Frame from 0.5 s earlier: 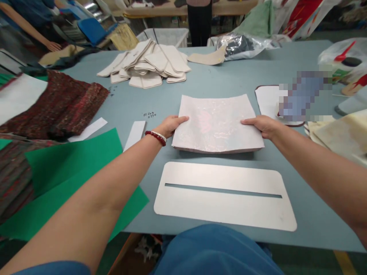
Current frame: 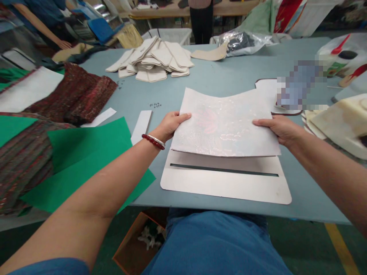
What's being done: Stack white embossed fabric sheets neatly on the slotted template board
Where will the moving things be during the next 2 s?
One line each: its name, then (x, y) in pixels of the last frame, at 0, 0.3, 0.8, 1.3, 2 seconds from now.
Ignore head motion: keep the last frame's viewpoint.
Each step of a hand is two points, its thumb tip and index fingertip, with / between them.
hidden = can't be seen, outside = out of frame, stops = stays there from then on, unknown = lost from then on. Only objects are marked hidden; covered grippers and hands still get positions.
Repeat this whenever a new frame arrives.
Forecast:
stack of white embossed fabric sheets: (225, 125) (223, 133) (225, 136) (224, 134) (222, 133)
left hand: (191, 116)/(190, 120) (193, 128)/(191, 131) (195, 129)/(191, 133) (195, 128)/(191, 132) (178, 155)/(175, 142)
right hand: (253, 124)/(252, 120) (249, 135)/(252, 134) (252, 137)/(256, 136) (252, 135)/(254, 134) (279, 165)/(282, 156)

